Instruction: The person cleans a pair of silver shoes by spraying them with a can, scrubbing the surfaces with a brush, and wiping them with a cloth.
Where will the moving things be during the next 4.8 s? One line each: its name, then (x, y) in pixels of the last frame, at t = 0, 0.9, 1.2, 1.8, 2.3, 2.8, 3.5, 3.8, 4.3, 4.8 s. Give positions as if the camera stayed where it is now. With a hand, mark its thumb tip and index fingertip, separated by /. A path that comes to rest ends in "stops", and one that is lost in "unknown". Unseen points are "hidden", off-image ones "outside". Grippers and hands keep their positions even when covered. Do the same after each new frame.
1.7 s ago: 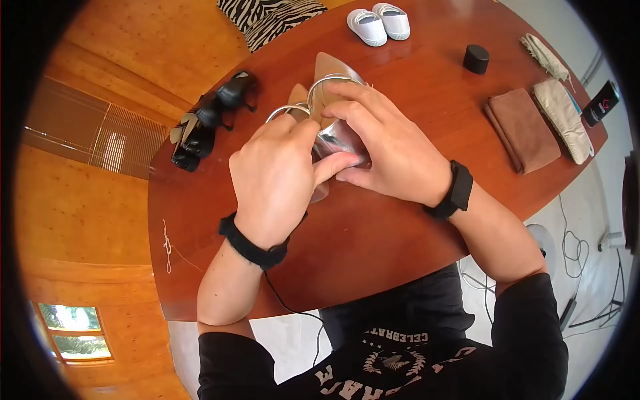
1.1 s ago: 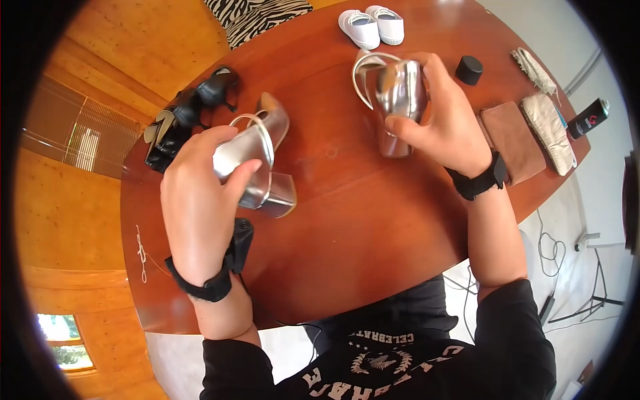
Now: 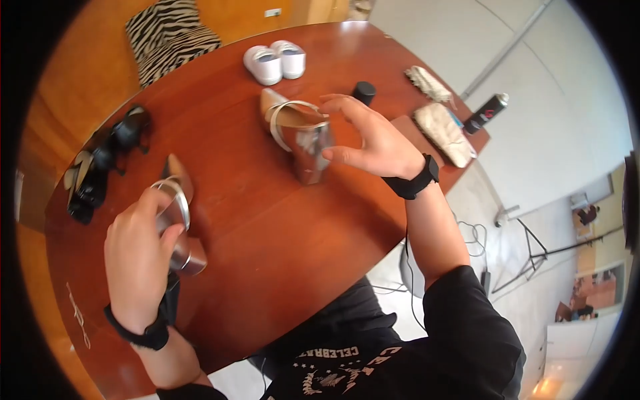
silver block-heel shoe: (177, 210) (188, 208) (187, 206) (174, 203) (173, 215) (160, 218) (152, 206) (163, 205) (160, 207) (100, 166)
black spray can: (486, 113) (485, 114) (484, 114) (510, 124) (469, 111) (340, 160) (301, 60) (223, 75) (181, 96) (108, 195)
left hand: (172, 231)/(161, 206) (185, 235)/(169, 218) (184, 237)/(169, 219) (191, 227)/(171, 217) (190, 226)/(171, 220) (189, 226)/(171, 218) (191, 245)/(164, 233) (199, 250)/(168, 235) (179, 240)/(156, 241) (98, 200)/(91, 207)
right hand: (333, 149)/(330, 109) (492, 103)/(514, 92) (490, 100)/(503, 95) (514, 110)/(529, 109) (506, 79)/(490, 61) (490, 79)/(409, 24) outside (289, 5)/outside (218, 55)/outside (156, 187)/(156, 87)

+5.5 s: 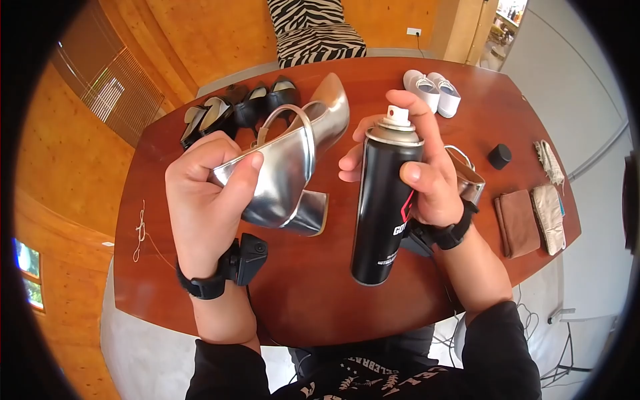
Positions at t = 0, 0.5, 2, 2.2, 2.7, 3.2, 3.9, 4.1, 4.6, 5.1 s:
silver block-heel shoe: (290, 155) (281, 167) (270, 138) (275, 141) (282, 144) (277, 136) (266, 151) (278, 153) (303, 159) (326, 165)
black spray can: (386, 200) (326, 253) (402, 160) (400, 168) (384, 205) (358, 210) (358, 192) (375, 179) (387, 179) (405, 170)
left hand: (259, 157)/(240, 179) (258, 152)/(229, 188) (171, 119)/(213, 114) (176, 117)/(220, 112) (186, 116)/(221, 116) (182, 116)/(218, 113) (178, 121)/(203, 137) (232, 148)/(214, 178) (283, 198)/(247, 200) (327, 206)/(300, 205)
right hand: (409, 167)/(384, 91) (319, 281)/(293, 261) (378, 156)/(403, 96) (371, 182)/(394, 112) (352, 248)/(354, 194) (351, 224)/(337, 190) (350, 214)/(334, 172) (364, 195)/(357, 148) (359, 174)/(366, 124) (379, 155)/(394, 104)

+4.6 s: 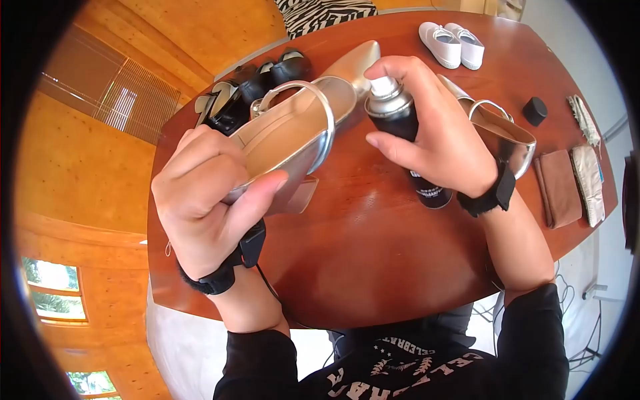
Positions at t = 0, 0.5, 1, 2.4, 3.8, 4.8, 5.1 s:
silver block-heel shoe: (298, 128) (332, 132) (371, 155) (415, 224) (343, 199) (412, 238) (427, 216)
black spray can: (408, 140) (429, 127) (434, 119) (427, 190) (436, 319) (469, 311) (494, 314)
left hand: (282, 177)/(239, 186) (340, 179)/(305, 182) (394, 206)/(367, 203) (432, 295)/(434, 286) (389, 262)/(385, 250) (393, 254)/(389, 237) (405, 239)/(405, 225)
right hand: (375, 138)/(371, 76) (395, 113)/(401, 47) (403, 110)/(406, 38) (419, 197)/(377, 166) (421, 329)/(426, 300) (459, 287)/(493, 248) (489, 291)/(524, 255)

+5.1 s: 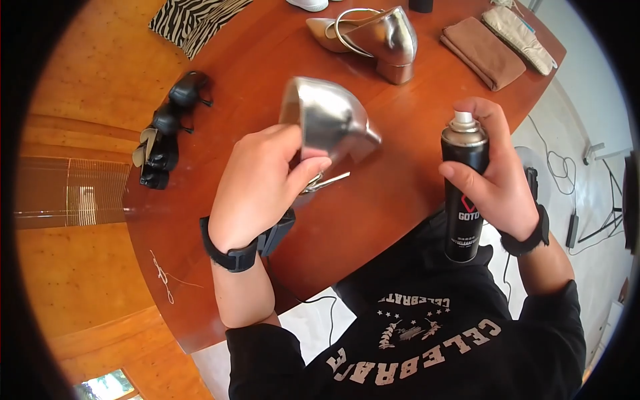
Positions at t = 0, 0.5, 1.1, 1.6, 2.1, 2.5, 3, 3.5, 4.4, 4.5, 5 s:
silver block-heel shoe: (325, 130) (273, 143) (260, 137) (231, 122) (217, 133) (217, 135) (175, 108) (171, 98) (195, 107) (195, 106) (206, 115)
black spray can: (464, 190) (377, 257) (421, 43) outside outside (238, 9) (240, 46) (245, 66) (237, 104) (240, 106) (252, 104)
left hand: (316, 161)/(309, 149) (230, 101)/(247, 101) (203, 99)/(227, 88) (170, 109)/(198, 88) (158, 119)/(178, 92) (157, 119)/(178, 94) (141, 115)/(151, 101) (158, 106)/(159, 88) (200, 124)/(194, 97) (197, 126)/(193, 104) (203, 137)/(200, 120)
right hand: (440, 167)/(456, 110) (378, 273)/(341, 275) (388, 32)/outside unknown

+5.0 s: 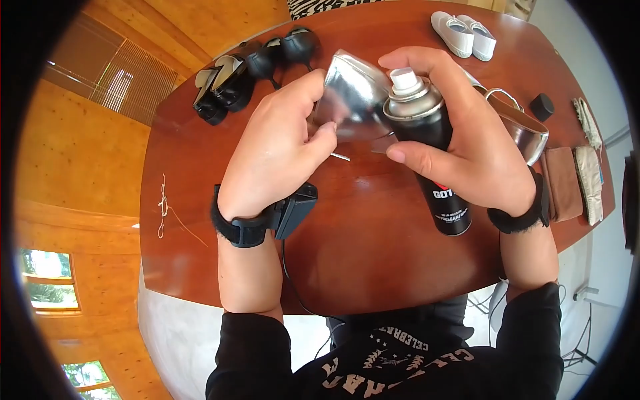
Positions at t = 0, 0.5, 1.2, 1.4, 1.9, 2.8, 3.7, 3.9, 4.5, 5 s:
silver block-heel shoe: (350, 105) (346, 132) (328, 120) (325, 121) (363, 128) (302, 131) stops
silver block-heel shoe: (513, 122) (513, 122) (513, 122) (513, 122) (513, 122) (513, 122) (513, 122) (513, 122) (492, 113) (480, 127)
black spray can: (430, 150) (424, 168) (425, 131) (458, 124) (461, 125) (568, 128) (571, 290) (579, 294) (583, 285) (540, 247)
left hand: (333, 126)/(338, 104) (364, 107)/(355, 116) (285, 169)/(288, 141) (271, 213)/(262, 185) (334, 246)/(329, 225) (300, 157)/(301, 138) (298, 169)/(291, 143) (361, 144)/(336, 96) (517, 160)/(496, 138) (452, 135)/(460, 117)
right hand: (395, 152)/(387, 66) (396, 186)/(376, 92) (407, 146)/(392, 85) (424, 95)/(431, 44) (426, 86)/(439, 32) unknown

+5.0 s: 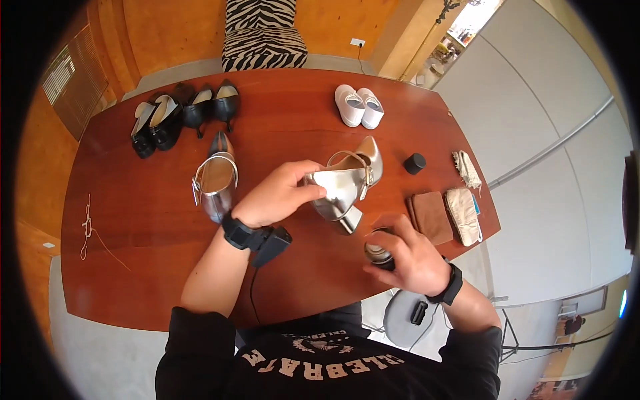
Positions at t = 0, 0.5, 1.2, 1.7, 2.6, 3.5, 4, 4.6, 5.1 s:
silver block-heel shoe: (345, 185) (339, 199) (350, 204) (343, 188) (328, 188) (333, 202) (335, 199) (355, 215) (358, 211)
black spray can: (383, 255) (404, 233) (412, 218) (409, 230) (427, 232) (402, 185) (424, 229) (432, 271) (435, 274)
left hand: (322, 192)/(330, 180) (307, 203)/(324, 189) (331, 248)/(332, 245) (335, 209)/(326, 198) (336, 230)/(337, 226) (361, 250)/(357, 244) (368, 247)/(359, 239) (349, 207)/(352, 199) (332, 215)/(332, 204)
right hand: (369, 268)/(369, 238) (388, 232)/(392, 199) (393, 216)/(394, 184) (390, 230)/(396, 195) (414, 220)/(422, 184) (384, 181)/(370, 151) (407, 221)/(408, 188) (419, 264)/(427, 233) (420, 264)/(432, 234)

